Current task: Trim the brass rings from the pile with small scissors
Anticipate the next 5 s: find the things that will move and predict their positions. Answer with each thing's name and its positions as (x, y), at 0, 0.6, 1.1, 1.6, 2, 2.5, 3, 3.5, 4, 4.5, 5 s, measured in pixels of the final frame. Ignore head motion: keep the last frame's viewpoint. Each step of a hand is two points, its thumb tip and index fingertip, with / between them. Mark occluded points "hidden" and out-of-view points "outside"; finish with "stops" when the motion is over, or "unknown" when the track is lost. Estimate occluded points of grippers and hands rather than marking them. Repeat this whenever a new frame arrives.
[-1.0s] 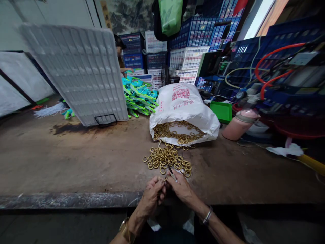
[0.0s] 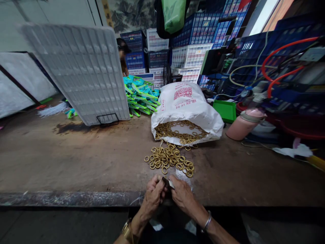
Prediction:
small scissors with white handle: (169, 183) (161, 169) (168, 172) (170, 183) (172, 195) (175, 193) (178, 191) (173, 201) (185, 169) (177, 165) (172, 185)
brass ring: hidden hidden (165, 175) (164, 193) (163, 205) (166, 208) (168, 203) (167, 202) hidden hidden hidden
handful of brass rings: hidden (154, 193) hidden hidden hidden hidden hidden hidden (162, 217) (158, 205) (161, 202)
left hand: (164, 178)/(163, 186) (157, 182)/(157, 181) unknown
right hand: (175, 191)/(168, 186) (167, 176)/(167, 167) (167, 177)/(167, 175) (164, 194)/(166, 191) (164, 201)/(167, 209) (168, 200)/(169, 205) (170, 197)/(169, 202) (179, 211)/(171, 209) (187, 171)/(184, 168) (181, 168)/(179, 168) (176, 189)/(171, 185)

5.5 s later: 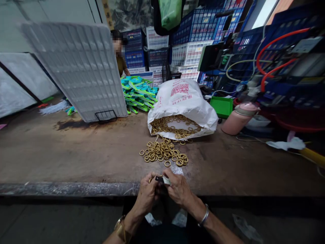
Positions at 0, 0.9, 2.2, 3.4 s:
small scissors with white handle: (164, 180) (168, 170) (167, 164) (165, 170)
left hand: (160, 176)/(159, 179) (159, 175)/(159, 183) (150, 176)/(153, 182) (154, 177)/(155, 185)
right hand: (167, 183)/(162, 179) (160, 173)/(161, 177) (170, 166)/(170, 162) (160, 173)/(159, 178)

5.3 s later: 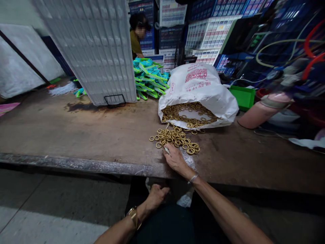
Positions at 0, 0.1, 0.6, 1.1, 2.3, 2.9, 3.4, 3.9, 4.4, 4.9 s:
small scissors with white handle: (167, 150) (173, 153) (186, 163) (181, 165) (175, 171) (170, 170) (191, 152) (184, 154) (179, 155) (180, 156)
brass ring: hidden (167, 152) (177, 172) (172, 171) (169, 168) (166, 169) (169, 174) hidden hidden hidden
brass ring: hidden hidden hidden hidden hidden hidden hidden (176, 157) (169, 162) (172, 161)
left hand: (170, 186)/(172, 192) (172, 189)/(173, 197) (170, 174)/(177, 172) (169, 173)/(174, 174) (170, 167)/(170, 174) (167, 173)/(171, 182) (169, 170)/(170, 170) (170, 163)/(169, 165) (170, 164)/(171, 168) (169, 160)/(169, 168)
right hand: (166, 152)/(165, 153) (169, 153)/(170, 157) (179, 170)/(179, 173) (175, 166)/(174, 170) (181, 177)/(174, 175) (181, 174)/(174, 168) (194, 154)/(193, 150) (179, 156)/(181, 158) (171, 157)/(171, 162) (175, 158)/(175, 164)

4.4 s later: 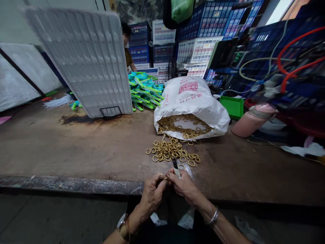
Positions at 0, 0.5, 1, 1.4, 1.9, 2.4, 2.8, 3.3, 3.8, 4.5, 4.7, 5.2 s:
small scissors with white handle: (176, 169) (177, 171) (170, 179) (181, 166) (178, 174) (172, 173) (169, 180) (182, 162) (183, 157) (179, 159) (177, 167) (169, 173)
brass ring: (167, 178) (169, 177) (164, 179) (166, 186) hidden hidden hidden hidden hidden hidden hidden hidden
brass ring: (181, 167) (181, 167) (181, 167) (176, 171) (170, 175) (164, 178) (162, 179) (164, 181) hidden hidden hidden hidden
brass ring: hidden hidden hidden hidden hidden hidden hidden hidden hidden hidden (170, 169) (162, 176)
left hand: (167, 181)/(168, 185) (166, 176)/(166, 185) (167, 179)/(166, 188) (163, 179)/(166, 185) (163, 177)/(165, 179) (163, 177)/(163, 187) (165, 177)/(163, 183) (163, 180)/(164, 188) (160, 180)/(163, 181) (163, 180)/(161, 182) (163, 176)/(162, 177) (164, 178)/(165, 185)
right hand: (168, 173)/(168, 177) (172, 173)/(172, 180) (181, 184)/(174, 178) (183, 169)/(183, 165) (173, 173)/(174, 176) (165, 173)/(167, 179) (174, 186)/(169, 185) (186, 166)/(182, 164) (185, 160)/(184, 158) (181, 161)/(181, 160) (172, 166)/(174, 169) (163, 174)/(165, 179)

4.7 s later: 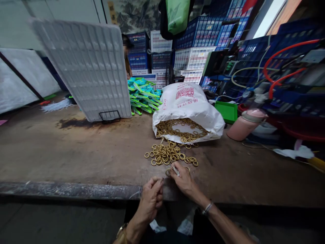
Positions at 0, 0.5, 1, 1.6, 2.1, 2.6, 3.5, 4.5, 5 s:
small scissors with white handle: (176, 170) (168, 176) (171, 181) (164, 184) (186, 167) (178, 172) (167, 174) (165, 178) (153, 165)
brass ring: (168, 172) (161, 180) (162, 180) (157, 183) hidden hidden hidden hidden hidden
brass ring: (187, 170) (187, 170) (187, 170) (187, 170) (181, 173) (174, 177) (158, 181) (157, 184) (145, 183)
handful of brass rings: hidden hidden hidden hidden (155, 196) (153, 198) hidden hidden (141, 195)
left hand: (161, 179)/(161, 181) (163, 182)/(164, 189) (159, 179)/(159, 184) (160, 181)/(158, 188) (158, 180)/(161, 189) (158, 181)/(157, 185) (159, 182)/(162, 187) (156, 183)/(157, 191) (143, 179)/(145, 186)
right hand: (170, 169)/(172, 173) (162, 177)/(163, 183) (166, 180)/(166, 186) (171, 191)/(165, 186) (187, 170)/(188, 168) (177, 175)/(178, 177) (160, 178)/(163, 186) (171, 185)/(166, 184) (158, 169)/(153, 162)

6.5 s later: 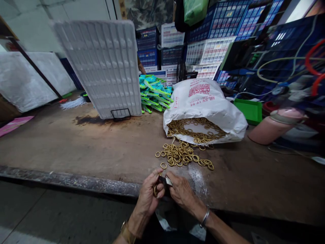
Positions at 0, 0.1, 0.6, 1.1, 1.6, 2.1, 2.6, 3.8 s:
small scissors with white handle: (167, 180) (166, 180) (169, 171) (161, 166) (171, 171) (174, 174) (178, 174) (179, 176)
brass ring: (164, 165) (164, 165) (164, 165) (163, 171) (163, 176) (166, 183) (170, 188) (170, 181)
left hand: (159, 176)/(161, 170) (159, 175)/(161, 170) (158, 182)/(157, 172) (152, 178)/(152, 182) (159, 175)/(158, 170) (165, 177)/(165, 181) (168, 181)/(164, 190) (165, 179)/(167, 185)
right hand: (174, 187)/(167, 183) (174, 187)/(167, 182) (175, 176)/(171, 172) (169, 169)/(165, 165) (167, 175)/(168, 179) (166, 182)/(171, 184) (171, 182)/(174, 184) (175, 177)/(175, 182)

